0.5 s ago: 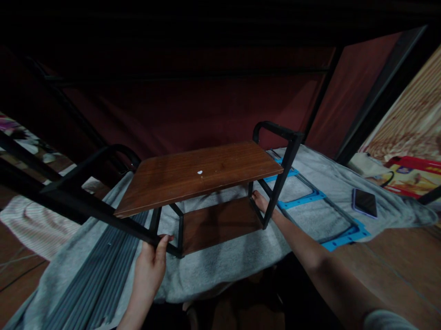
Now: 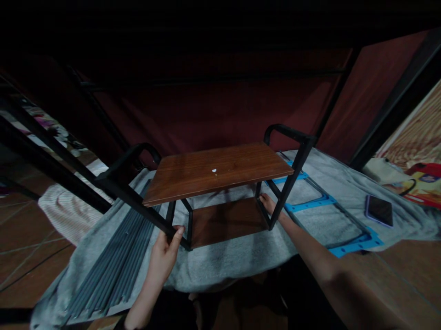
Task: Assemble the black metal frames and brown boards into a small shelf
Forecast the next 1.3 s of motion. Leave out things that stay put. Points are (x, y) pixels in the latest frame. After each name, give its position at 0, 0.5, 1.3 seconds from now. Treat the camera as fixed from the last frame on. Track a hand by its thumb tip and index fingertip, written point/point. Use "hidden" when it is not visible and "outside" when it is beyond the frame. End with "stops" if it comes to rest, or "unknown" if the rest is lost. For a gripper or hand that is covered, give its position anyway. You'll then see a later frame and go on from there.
left hand: (182, 231)/(180, 227) (170, 235)/(150, 212) (112, 158)/(130, 167)
right hand: (259, 196)/(260, 200) (282, 184)/(280, 188) (304, 125)/(295, 139)

